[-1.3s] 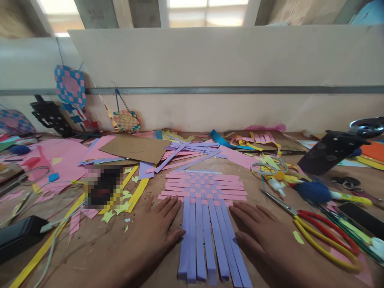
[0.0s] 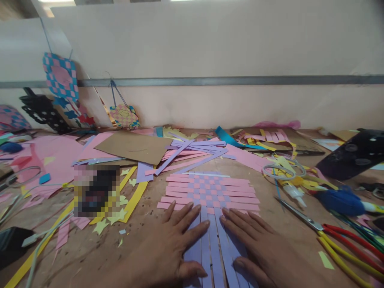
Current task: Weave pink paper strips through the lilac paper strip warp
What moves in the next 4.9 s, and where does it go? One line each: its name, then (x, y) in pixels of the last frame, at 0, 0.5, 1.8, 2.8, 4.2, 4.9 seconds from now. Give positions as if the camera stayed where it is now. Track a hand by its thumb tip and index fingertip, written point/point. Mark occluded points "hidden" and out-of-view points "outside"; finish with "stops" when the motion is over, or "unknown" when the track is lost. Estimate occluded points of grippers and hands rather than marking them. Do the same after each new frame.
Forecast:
left hand: (210, 280)/(208, 223) (207, 266)/(205, 214) (206, 222)/(204, 191) (214, 266)/(214, 221) (223, 286)/(220, 232) (218, 284)/(216, 228)
right hand: (235, 260)/(219, 220) (233, 244)/(220, 208) (224, 221)/(215, 194) (240, 249)/(222, 215) (243, 265)/(223, 224) (244, 265)/(224, 223)

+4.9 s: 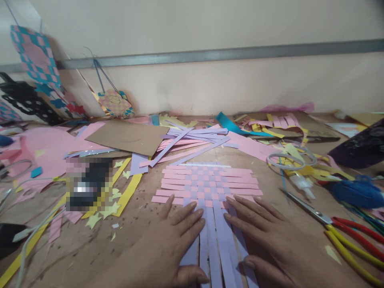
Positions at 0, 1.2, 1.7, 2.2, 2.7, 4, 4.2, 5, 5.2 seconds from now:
left hand: (212, 285)/(213, 223) (199, 272)/(200, 222) (190, 266)/(192, 213) (189, 274)/(192, 215) (191, 282)/(202, 222) (195, 250)/(198, 204) (194, 248)/(197, 204) (194, 234)/(192, 195) (193, 231)/(192, 195)
right hand: (241, 259)/(222, 217) (245, 251)/(226, 213) (246, 254)/(227, 214) (245, 254)/(226, 216) (243, 254)/(224, 215) (241, 248)/(224, 207) (240, 246)/(224, 206) (234, 240)/(222, 201) (234, 238)/(221, 201)

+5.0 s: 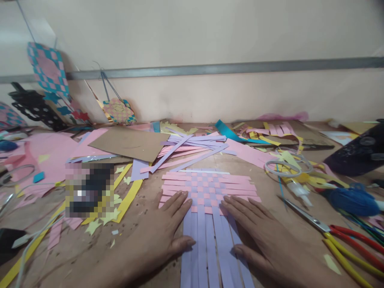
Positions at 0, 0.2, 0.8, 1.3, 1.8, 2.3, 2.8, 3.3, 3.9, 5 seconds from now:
left hand: (194, 241)/(192, 201) (193, 238)/(192, 201) (187, 243)/(197, 216) (191, 250)/(199, 218) outside/(218, 245) outside/(217, 248) outside/(218, 243) outside/(220, 245) outside/(232, 255) unknown
right hand: (234, 248)/(222, 208) (234, 246)/(221, 208) (235, 251)/(219, 215) (233, 252)/(216, 215) (217, 247)/(204, 215) (211, 247)/(198, 212) (216, 238)/(203, 208) (219, 243)/(207, 214) (239, 241)/(223, 213) unknown

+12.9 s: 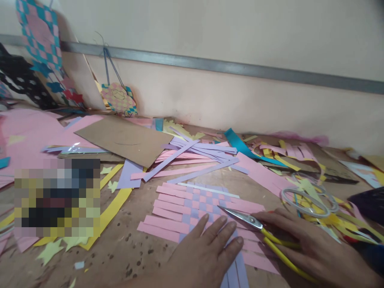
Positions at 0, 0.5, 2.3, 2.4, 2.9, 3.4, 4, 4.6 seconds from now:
yellow- and red-handled scissors: (271, 238) (272, 238) (279, 214) (281, 215) (301, 239) (315, 247) stops
left hand: (237, 269)/(240, 242) (237, 270)/(240, 242) (232, 278)/(241, 239) outside/(242, 240) outside/(235, 231) (182, 281)/(186, 224) outside/(179, 241) outside/(184, 252)
right hand: (265, 239)/(252, 216) (265, 239)/(251, 216) (282, 219)/(271, 200) (283, 219)/(269, 199) (306, 237)/(292, 219) (262, 287)/(242, 251) outside outside

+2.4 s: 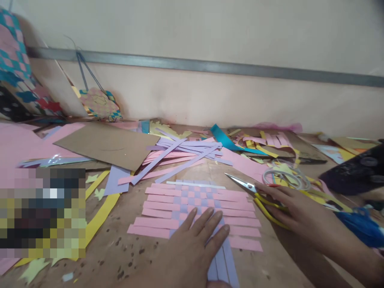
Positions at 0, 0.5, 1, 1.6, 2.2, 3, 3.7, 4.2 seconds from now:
yellow- and red-handled scissors: (263, 200) (280, 218) (290, 223) stops
left hand: outside/(228, 228) (231, 278)/(221, 220) (172, 275)/(175, 221) outside/(169, 238) outside/(175, 247) outside/(184, 236) outside/(240, 261) outside/(242, 261)
right hand: (264, 203)/(252, 187) (283, 216)/(272, 202) (246, 266)/(227, 238) outside outside outside/(221, 240) (235, 236)/(221, 210) (238, 248)/(217, 222)

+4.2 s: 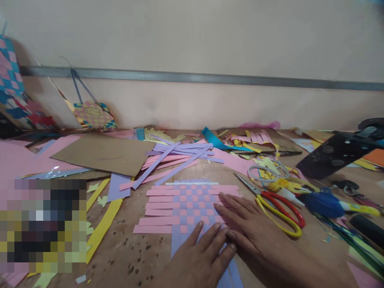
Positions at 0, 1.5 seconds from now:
right hand: (233, 235)/(214, 214) (296, 176)/(287, 172)

